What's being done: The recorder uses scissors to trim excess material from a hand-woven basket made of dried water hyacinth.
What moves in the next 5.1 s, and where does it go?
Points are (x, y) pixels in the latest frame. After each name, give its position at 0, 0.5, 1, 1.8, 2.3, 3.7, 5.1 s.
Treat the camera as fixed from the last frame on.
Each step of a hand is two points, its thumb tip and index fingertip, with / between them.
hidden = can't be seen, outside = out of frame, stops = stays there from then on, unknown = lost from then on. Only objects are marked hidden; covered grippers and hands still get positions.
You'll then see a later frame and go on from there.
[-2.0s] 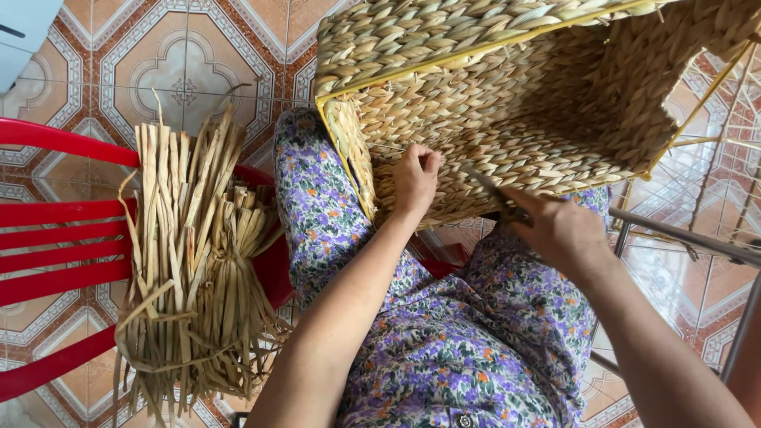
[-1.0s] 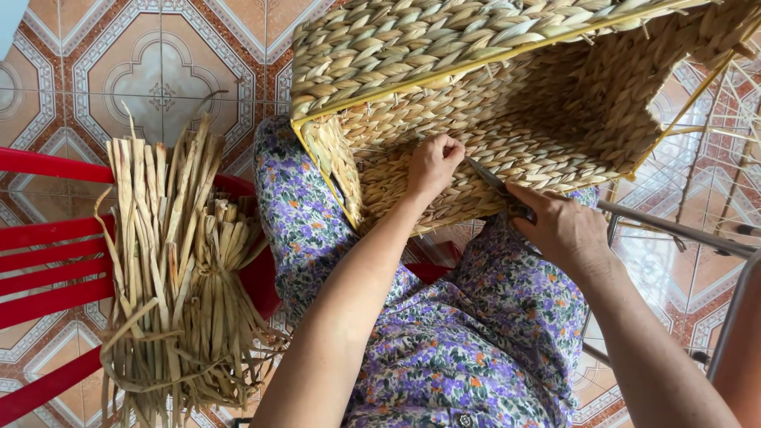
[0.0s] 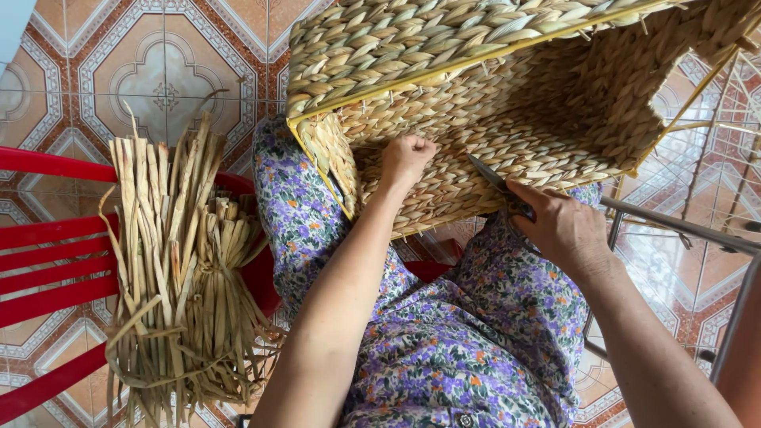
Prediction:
metal scissors: (505, 190) (510, 194) (509, 195) (508, 196) (507, 196) (472, 170) (589, 210)
left hand: (433, 145)/(429, 150) (432, 161)/(431, 163) (435, 164)/(431, 167) (434, 159)/(433, 161) (432, 160)/(428, 163) (432, 140)/(427, 142) (529, 168)/(524, 166)
right hand: (514, 223)/(510, 183) (520, 231)/(518, 191) (519, 232)/(518, 191) (518, 231)/(518, 192) (516, 230)/(516, 192) (476, 193)/(473, 156) (599, 250)/(603, 203)

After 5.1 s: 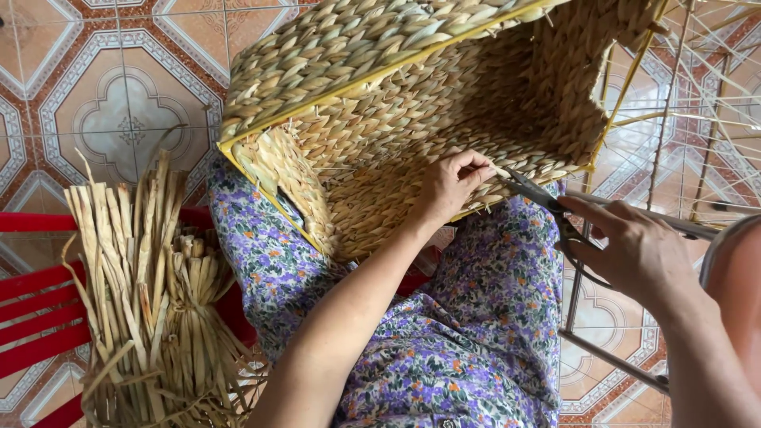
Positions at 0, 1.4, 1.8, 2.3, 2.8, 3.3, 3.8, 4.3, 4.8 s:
woven water hyacinth basket: (440, 119) (441, 114) (442, 112) (441, 108) (440, 110) (422, 116) (429, 115) (439, 115) (439, 115)
metal scissors: (553, 207) (524, 191) (536, 173) (523, 170) (524, 174) (576, 175) (560, 177) (555, 182) (567, 190)
left hand: (492, 171)/(488, 169) (475, 157)/(473, 158) (454, 139)/(452, 142) (462, 137)/(463, 134) (468, 127)/(464, 130) (520, 140)/(516, 132) (517, 135)/(515, 130) (502, 284)/(495, 284) (318, 251)/(269, 222)
right hand: (567, 245)/(564, 198) (528, 224)/(527, 182) (532, 202)/(536, 162) (520, 203)/(528, 157) (525, 205)/(529, 165) (567, 221)/(586, 166) (576, 191)/(571, 155) (551, 211)/(564, 175) (559, 216)/(576, 176)

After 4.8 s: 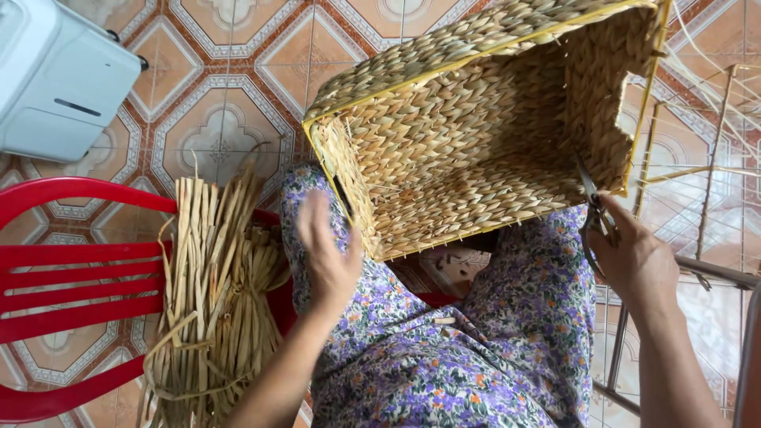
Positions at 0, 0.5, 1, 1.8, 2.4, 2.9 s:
woven water hyacinth basket: (482, 128) (458, 105) (463, 117) (536, 28) (491, 120) (552, 169)
metal scissors: (593, 202) hidden hidden outside hidden hidden
left hand: (366, 225)/(332, 194) (346, 180)/(336, 155) (373, 182)/(362, 157) (328, 126)/(337, 110) (248, 106)/(307, 89) (272, 108)/(326, 92)
right hand: (587, 234)/(605, 200) (742, 336)/outside unknown

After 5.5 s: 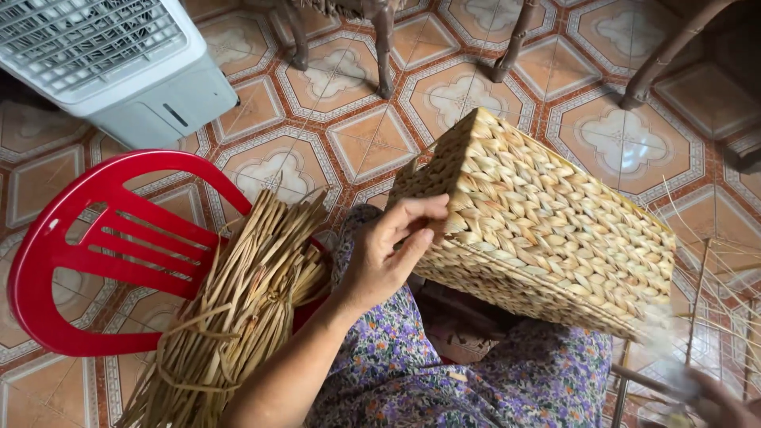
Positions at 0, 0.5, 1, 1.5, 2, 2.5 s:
woven water hyacinth basket: (535, 226) (532, 229) (524, 226) (516, 219) (537, 210) (540, 260)
metal scissors: (672, 369) (505, 280) (535, 267) (580, 248) (606, 335) (579, 367)
left hand: (433, 234)/(442, 223) (434, 246)/(425, 195) (426, 248)/(421, 209) (394, 183)/(394, 186) (430, 171)/(425, 146) (437, 236)/(443, 206)
right hand: (687, 406)/(709, 365) (511, 324)/(529, 261) (533, 298)/(545, 263) (548, 281)/(597, 247) (597, 313)/(606, 313) (583, 341)/(581, 337)

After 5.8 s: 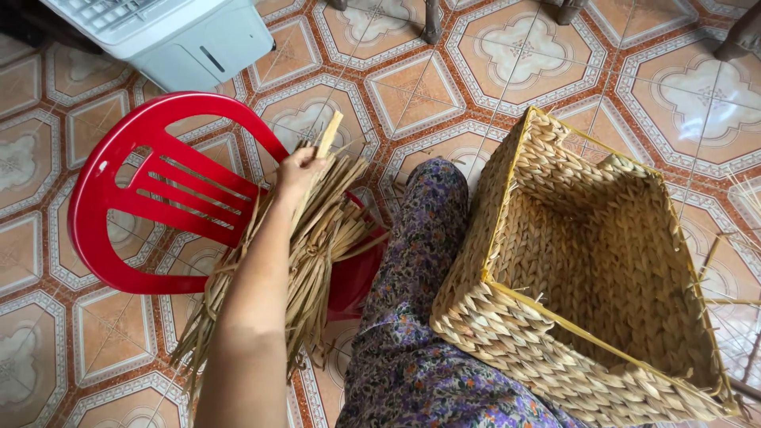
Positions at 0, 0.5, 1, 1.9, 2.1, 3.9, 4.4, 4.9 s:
single dried water hyacinth strand: (315, 160) (259, 155) (648, 93) (632, 305) (623, 303) (485, 203) (385, 197) (189, 186)
left hand: (320, 159)/(313, 147) outside (561, 121)/(587, 98) (632, 331)/(635, 315) (628, 324)/(627, 313) (94, 49)/(113, 53) unknown

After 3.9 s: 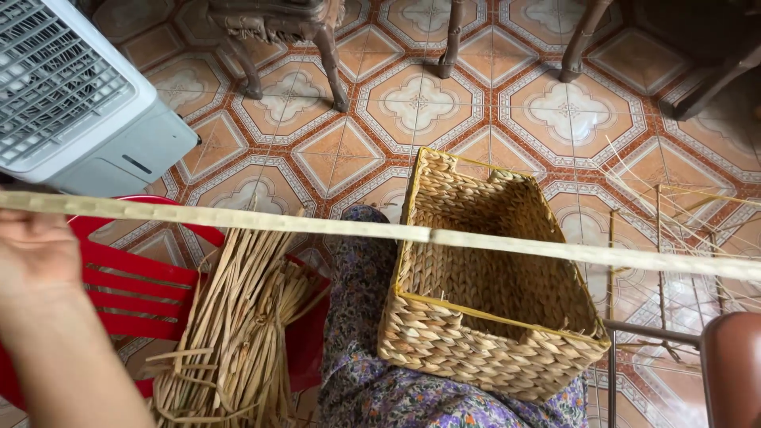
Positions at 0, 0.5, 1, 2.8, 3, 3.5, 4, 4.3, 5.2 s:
metal scissors: hidden hidden hidden hidden (527, 323) (484, 312) (523, 300) (609, 288) (575, 307)
single dried water hyacinth strand: (392, 232) (291, 255) (87, 301) (445, 310) (458, 307) (465, 307) (444, 312) (431, 297) (436, 311)

